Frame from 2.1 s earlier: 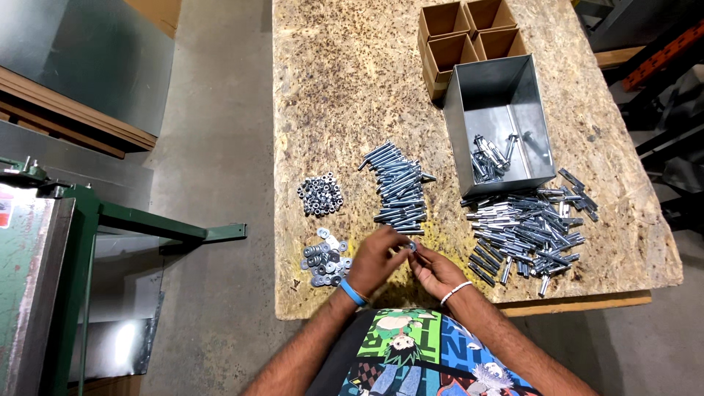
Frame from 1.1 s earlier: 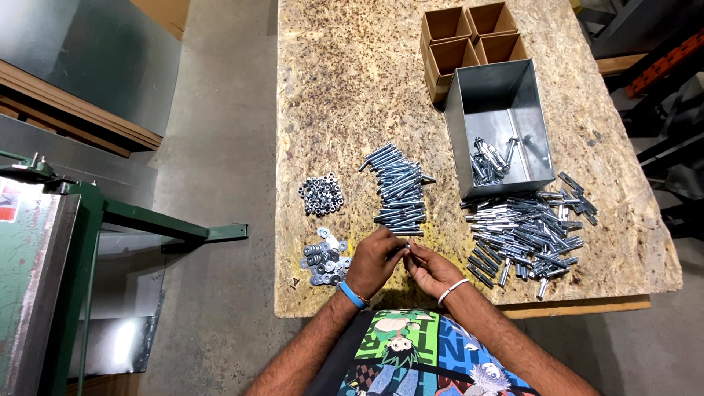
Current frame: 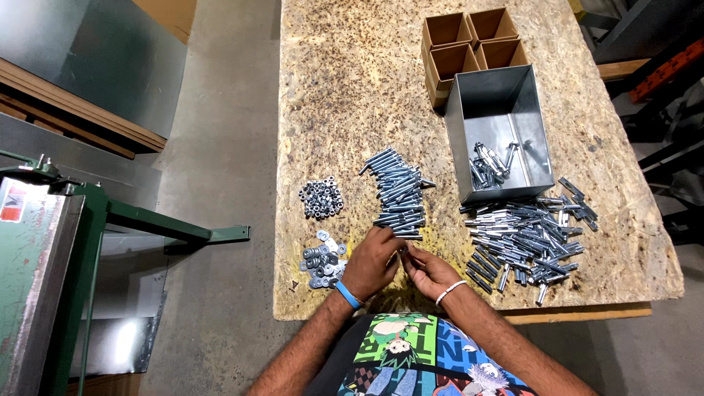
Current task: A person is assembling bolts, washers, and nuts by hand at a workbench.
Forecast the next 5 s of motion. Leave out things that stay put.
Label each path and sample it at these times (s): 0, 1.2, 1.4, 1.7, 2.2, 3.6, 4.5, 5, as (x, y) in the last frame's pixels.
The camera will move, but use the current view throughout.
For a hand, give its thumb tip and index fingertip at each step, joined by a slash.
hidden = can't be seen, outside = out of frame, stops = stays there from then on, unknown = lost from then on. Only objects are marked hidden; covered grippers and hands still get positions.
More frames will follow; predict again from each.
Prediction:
assembled sleeve anchor bolt: (404, 251) (410, 252) (412, 239) (491, 143) hidden hidden hidden hidden
steel bolt sleeve: hidden hidden hidden hidden hidden (424, 279) (409, 268) (419, 266)
threaded steel bolt: hidden hidden hidden hidden (404, 237) (409, 251) (406, 263) (416, 263)
left hand: (406, 251)/(401, 243) (404, 253)/(401, 251) (395, 248)/(403, 244) (386, 253)/(388, 234) (383, 256)/(384, 237) (405, 236)/(398, 222) (383, 254)/(385, 252) (308, 221)/(306, 209)
right hand: (411, 246)/(412, 247) (409, 245)/(414, 248) (410, 234)/(414, 235) (475, 153)/(492, 132) (478, 207)/(485, 203) (422, 278)/(422, 266) (410, 266)/(404, 254) (417, 260)/(413, 257)

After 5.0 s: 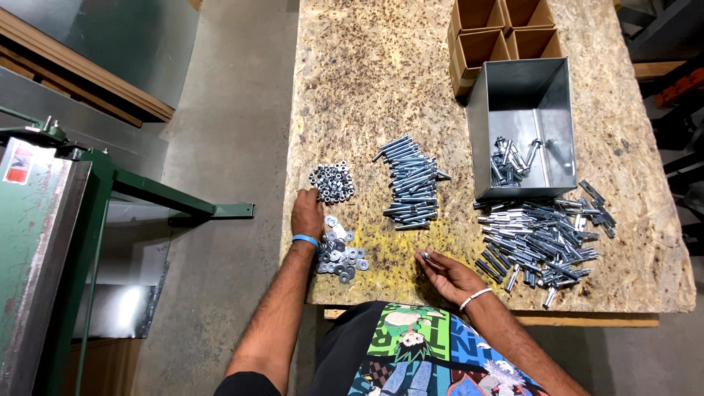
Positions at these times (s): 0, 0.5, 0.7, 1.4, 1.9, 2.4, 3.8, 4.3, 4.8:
steel bolt sleeve: (428, 259) (414, 256) (411, 257) (411, 262) (410, 262) (407, 264) hidden hidden hidden
threaded steel bolt: (426, 255) (411, 251) (409, 254) (409, 258) (408, 258) (405, 260) (408, 255) (408, 253) (411, 250)
steel hex nut: hidden (388, 246) (380, 248) (368, 245) hidden hidden hidden (366, 243) (399, 246)
flat steel washer: hidden hidden hidden hidden (392, 257) (402, 262) (407, 254) (408, 253) (411, 250)
left hand: (318, 204)/(317, 191) (389, 244)/(389, 233) (383, 251)/(383, 243) (368, 270)/(366, 257) (393, 260)/(387, 256) (395, 255)/(394, 248) (405, 249)/(405, 245) (364, 247)/(364, 241) (402, 249)/(399, 241)
right hand: (427, 252)/(423, 249) (414, 250)/(411, 249) (411, 251)/(409, 251) (412, 255)/(409, 255) (410, 256)/(407, 255) (406, 259)/(404, 258) (408, 249)/(406, 248) (412, 252)/(409, 252) (417, 249)/(414, 248)

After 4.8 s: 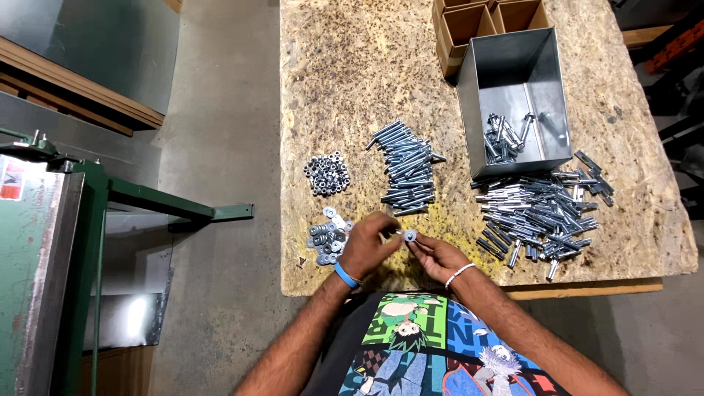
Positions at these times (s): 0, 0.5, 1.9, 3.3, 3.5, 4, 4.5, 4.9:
threaded steel bolt: (410, 235) (413, 233) hidden (435, 210) stops
steel hex nut: (397, 231) (409, 232) hidden hidden hidden (428, 215) stops
flat steel washer: (410, 235) (413, 233) hidden (429, 212) stops
left hand: (400, 234)/(396, 227) (412, 237)/(407, 236) (414, 232)/(417, 227) (437, 217)/(420, 221) (436, 214)/(417, 226) (435, 220)/(423, 220) (429, 222)/(429, 210) (431, 219)/(425, 212)
right hand: (416, 234)/(413, 234) (414, 231)/(412, 230) (415, 230)/(413, 228) (436, 216)/(443, 201) (436, 212)/(443, 199) (439, 211)/(447, 199) stops

